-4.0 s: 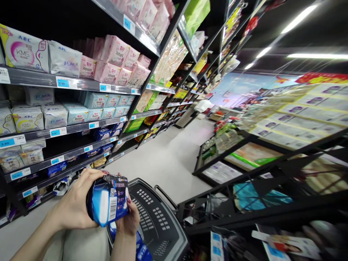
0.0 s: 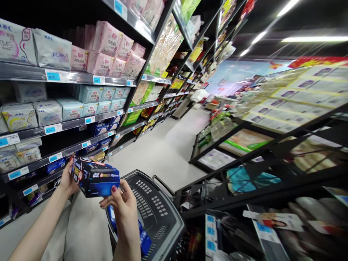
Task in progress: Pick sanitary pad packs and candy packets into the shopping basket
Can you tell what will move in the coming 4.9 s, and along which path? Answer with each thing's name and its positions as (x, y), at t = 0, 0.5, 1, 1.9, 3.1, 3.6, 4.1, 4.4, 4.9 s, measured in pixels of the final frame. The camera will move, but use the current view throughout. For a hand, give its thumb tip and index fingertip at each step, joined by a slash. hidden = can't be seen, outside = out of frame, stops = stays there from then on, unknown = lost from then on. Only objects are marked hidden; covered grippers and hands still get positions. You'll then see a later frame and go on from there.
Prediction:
dark blue and black sanitary pad pack: (96, 178) (96, 177) (102, 176) (96, 173) (97, 164) (95, 184) (108, 187) (109, 193) (104, 187)
left hand: (77, 158)/(89, 159) (75, 156)/(87, 158) (82, 169)/(87, 154) (82, 159)/(85, 158) (90, 166)/(101, 171) unknown
right hand: (112, 183)/(110, 183) (114, 182)/(112, 183) (121, 178)/(117, 183) (118, 178)/(122, 197) (121, 180)/(117, 174) (98, 192)/(103, 174) (129, 184)/(127, 179) (134, 183)/(125, 179) (111, 206)/(121, 172)

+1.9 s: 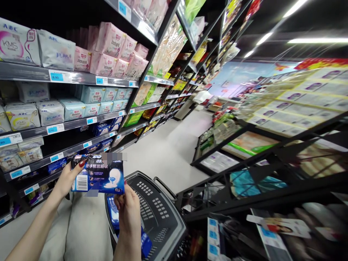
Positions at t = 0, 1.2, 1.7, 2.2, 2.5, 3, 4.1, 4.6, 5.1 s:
dark blue and black sanitary pad pack: (98, 174) (99, 165) (97, 184) (110, 188) (111, 194) (106, 188) (108, 189) stops
left hand: (84, 160)/(87, 158) (91, 166)/(102, 172) unknown
right hand: (120, 179)/(124, 198) (123, 181)/(119, 175) (100, 193)/(105, 175) (131, 185)/(129, 180) (136, 185)/(127, 180) (113, 207)/(123, 174) stops

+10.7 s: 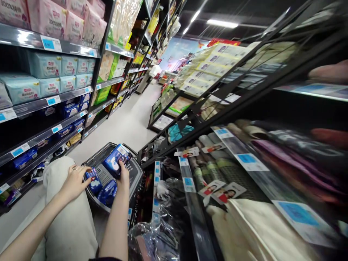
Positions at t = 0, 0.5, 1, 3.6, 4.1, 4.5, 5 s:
dark blue and black sanitary pad pack: (116, 160) (114, 168) (80, 157) hidden hidden hidden hidden
left hand: (91, 176)/(93, 172) (95, 180)/(96, 176) (69, 151)/(65, 150) unknown
right hand: (119, 158)/(116, 159) (122, 164)/(120, 169) (86, 160)/(85, 150) (54, 154)/(54, 146) (53, 154)/(53, 146) (53, 154)/(53, 146) (65, 140)/(64, 138)

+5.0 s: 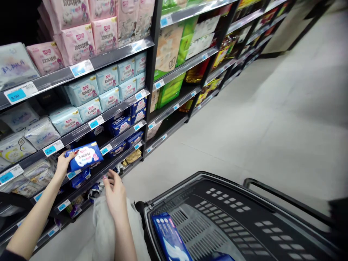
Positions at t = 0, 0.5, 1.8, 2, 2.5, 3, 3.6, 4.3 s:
blue sanitary pad pack with white cloud label: (85, 156) (99, 198) (71, 258) outside outside outside outside (66, 216)
left hand: (77, 151)/(74, 150) (79, 183)/(82, 177) (11, 245)/(49, 208) outside/(43, 220) outside/(26, 253) outside outside/(33, 221) (41, 226)/(65, 181)
right hand: (106, 176)/(107, 169) (121, 201)/(124, 178) outside/(131, 216) outside/(115, 257) outside unknown

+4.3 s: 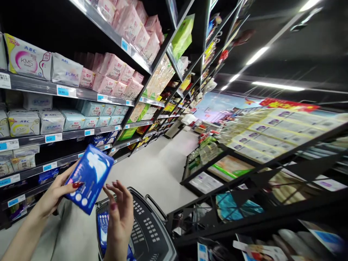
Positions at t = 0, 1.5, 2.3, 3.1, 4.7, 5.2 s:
blue sanitary pad pack with white cloud label: (89, 178) (92, 201) (91, 201) (91, 200) (93, 193) (93, 195)
left hand: (81, 179)/(82, 160) (76, 169)/(82, 164) (76, 170)/(81, 162) (76, 170)/(80, 162) (76, 231)/(73, 154) (84, 228)/(81, 165)
right hand: (115, 200)/(118, 183) (116, 199)/(114, 186) (116, 198)/(115, 185) (115, 200)/(115, 186) (116, 188)/(109, 186) (117, 189)/(108, 186)

